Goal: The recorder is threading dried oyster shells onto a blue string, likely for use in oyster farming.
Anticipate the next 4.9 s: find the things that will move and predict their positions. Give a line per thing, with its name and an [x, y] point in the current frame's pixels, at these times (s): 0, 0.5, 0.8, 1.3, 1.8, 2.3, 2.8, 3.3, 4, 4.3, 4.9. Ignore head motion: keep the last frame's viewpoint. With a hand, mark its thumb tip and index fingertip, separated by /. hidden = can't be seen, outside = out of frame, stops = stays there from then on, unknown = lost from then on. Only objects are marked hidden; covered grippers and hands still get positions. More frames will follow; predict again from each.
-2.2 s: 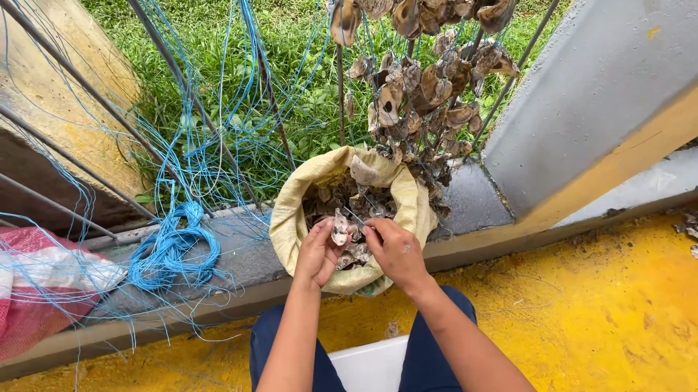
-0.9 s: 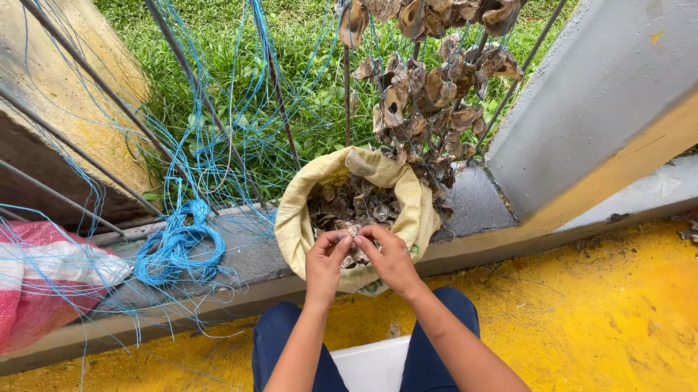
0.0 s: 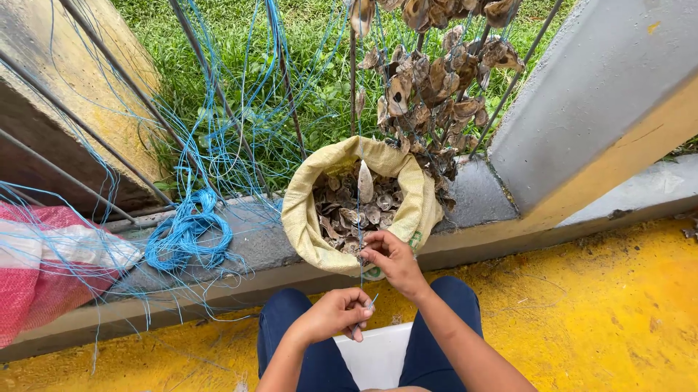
small mottled oyster shell: [364, 255] [357, 265] [351, 262] [373, 249] [368, 238] [365, 230] [358, 255] [357, 253] [373, 251] [378, 260] [377, 261]
left hand: [369, 312]/[369, 313] [363, 302]/[357, 283] [343, 266]/[341, 256] [369, 241]/[371, 234] [366, 239]/[359, 237] [363, 225]/[365, 231] [350, 249]/[358, 239] [348, 248]/[357, 237] [364, 252]/[364, 235] [373, 265]/[370, 249] [372, 260]/[376, 248]
right hand: [364, 253]/[364, 243] [358, 260]/[357, 257] [360, 258]/[360, 256] [372, 252]/[377, 248] [376, 234]/[377, 231] [371, 237]/[370, 230] [373, 245]/[369, 248] [377, 257]/[375, 263] [380, 290]/[383, 297] [379, 290]/[382, 297] [377, 291]/[381, 291]

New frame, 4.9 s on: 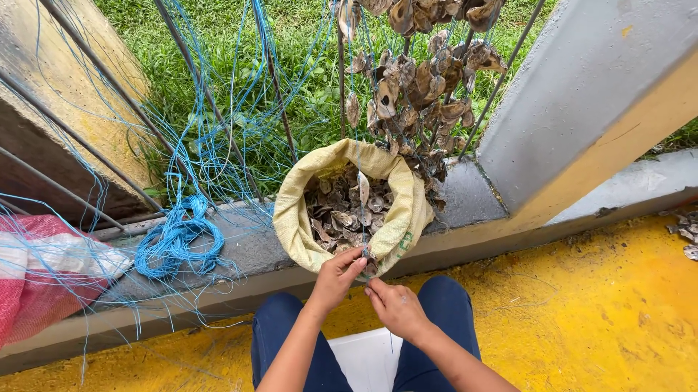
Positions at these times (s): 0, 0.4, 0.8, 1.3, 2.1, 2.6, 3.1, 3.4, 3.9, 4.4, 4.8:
blue string with threaded oyster shells: [362, 191] [363, 191] [361, 192] [340, 171] [354, 164] [349, 159] stops
small mottled oyster shell: [369, 261] [369, 263] [368, 262] [376, 221] hidden hidden hidden hidden hidden hidden hidden
left hand: [363, 261]/[367, 249] [363, 261]/[366, 250] [362, 262]/[366, 250] [339, 262]/[346, 251] [332, 200]/[329, 200] [332, 196]/[334, 189] [328, 201]/[332, 199] [325, 214]/[331, 207] [321, 211]/[321, 207] [329, 214]/[329, 203] [338, 213]/[339, 195]
right hand: [369, 292]/[373, 292] [369, 294]/[370, 291] [368, 296]/[369, 294] [381, 237]/[371, 244] [367, 220]/[370, 219] stops

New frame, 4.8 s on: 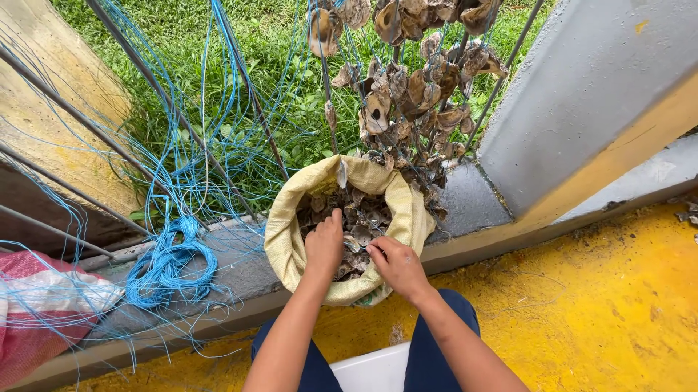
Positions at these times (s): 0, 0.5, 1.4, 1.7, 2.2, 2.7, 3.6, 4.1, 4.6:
blue string with threaded oyster shells: [342, 181] [347, 182] [345, 184] [345, 184] [340, 185] [341, 185] [349, 200] [355, 207] [348, 212]
white oval oyster shell: hidden [336, 228] [347, 247] [350, 249] [363, 256] [357, 273] [367, 327] [369, 324] [370, 321]
left hand: [334, 235]/[334, 216] [327, 235]/[321, 218] [340, 260]/[327, 241] [340, 263]/[330, 246] [356, 272]/[354, 261] [342, 266]/[341, 256] [354, 328]/[356, 323] [369, 310]/[368, 304] [362, 323]/[362, 317]
right hand: [370, 249]/[372, 247] [371, 242]/[376, 241] [367, 243]/[373, 241] [366, 245]/[371, 244] [358, 247]/[363, 237] [366, 259]/[363, 257] [370, 312]/[369, 299] [373, 322]/[376, 314] [376, 317]/[376, 309]

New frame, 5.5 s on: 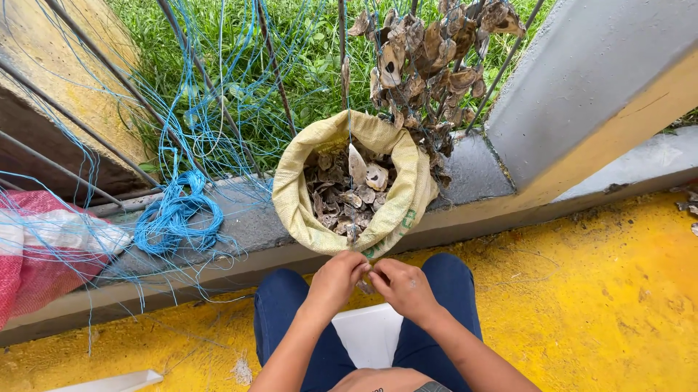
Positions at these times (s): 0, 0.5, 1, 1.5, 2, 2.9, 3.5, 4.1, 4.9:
left hand: [366, 267]/[364, 265] [369, 280]/[372, 273] [367, 279]/[367, 271] [365, 288]/[372, 279] [364, 269]/[369, 265] [365, 265]/[361, 262] [363, 268]/[361, 271] stops
right hand: [373, 275]/[379, 275] [368, 310]/[377, 308] [375, 306]/[380, 304] [380, 298]/[391, 308] [375, 255]/[373, 258] [377, 264]/[377, 256] [376, 276]/[373, 268] [368, 270]/[363, 268] [368, 268]/[372, 272]

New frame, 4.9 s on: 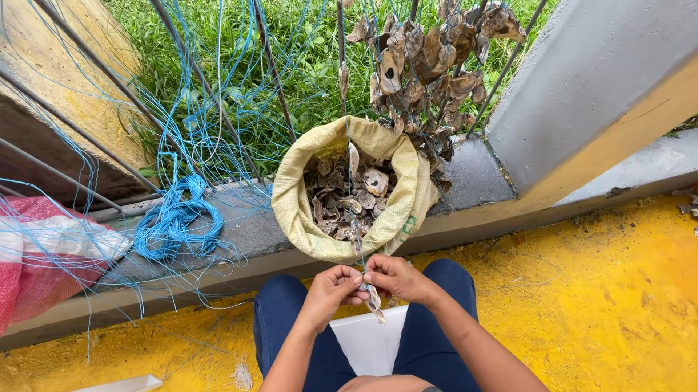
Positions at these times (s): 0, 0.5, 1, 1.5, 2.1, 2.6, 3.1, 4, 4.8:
blue string with threaded oyster shells: [353, 166] [350, 164] [358, 171] [354, 170] [355, 173] [358, 172] [452, 121] [418, 115] [421, 111]
small mottled oyster shell: [357, 232] [357, 232] [357, 232] [357, 232] [357, 232] [357, 232] [475, 172] hidden hidden
white oval oyster shell: [373, 299] [372, 295] [369, 282] [359, 280] [353, 287] [371, 288] [490, 209] [427, 143] hidden
thin blue string: hidden hidden hidden hidden hidden hidden hidden [351, 80] [266, 196]
left hand: [357, 276]/[360, 278] [360, 279]/[362, 280] [359, 290]/[356, 284] [356, 292]/[355, 285] [356, 297]/[356, 294] [371, 303]/[369, 298] [344, 235]/[345, 236] [358, 125]/[362, 116] [288, 226]/[284, 222]
right hand: [365, 275]/[370, 279] [367, 271]/[373, 270] [369, 285]/[368, 272] [365, 283]/[369, 276] [355, 282]/[359, 276] [374, 283]/[375, 279] [495, 201]/[500, 204] [429, 155]/[432, 137] [387, 185]/[375, 169]

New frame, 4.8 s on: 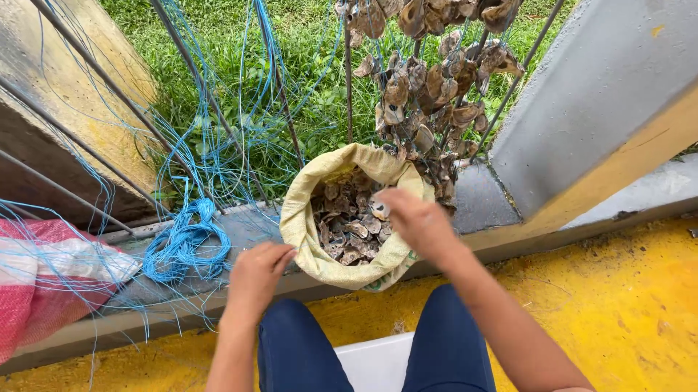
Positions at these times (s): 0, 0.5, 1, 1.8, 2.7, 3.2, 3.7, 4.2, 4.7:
pale rounded oyster shell: hidden hidden hidden hidden [350, 212] [353, 220] [363, 214] [353, 223] [322, 241]
thin blue string: [273, 223] [361, 229] [392, 207] [402, 197] [367, 218] [368, 215] [367, 212] [314, 227] [285, 238]
left hand: [293, 253]/[290, 249] [345, 237]/[344, 234] [354, 209]/[359, 206] [390, 197]/[387, 191] [335, 205]/[339, 200] [341, 206]/[356, 207] [357, 211]/[359, 215] [279, 232]/[285, 229] [257, 235]/[264, 236]
right hand: [390, 212]/[378, 197] [377, 235]/[373, 223] [397, 213]/[399, 211] [412, 206]/[412, 205] [374, 225]/[374, 219] [371, 223]/[373, 219] [361, 221]/[368, 214] [366, 206]/[366, 198] [349, 235]/[346, 223]

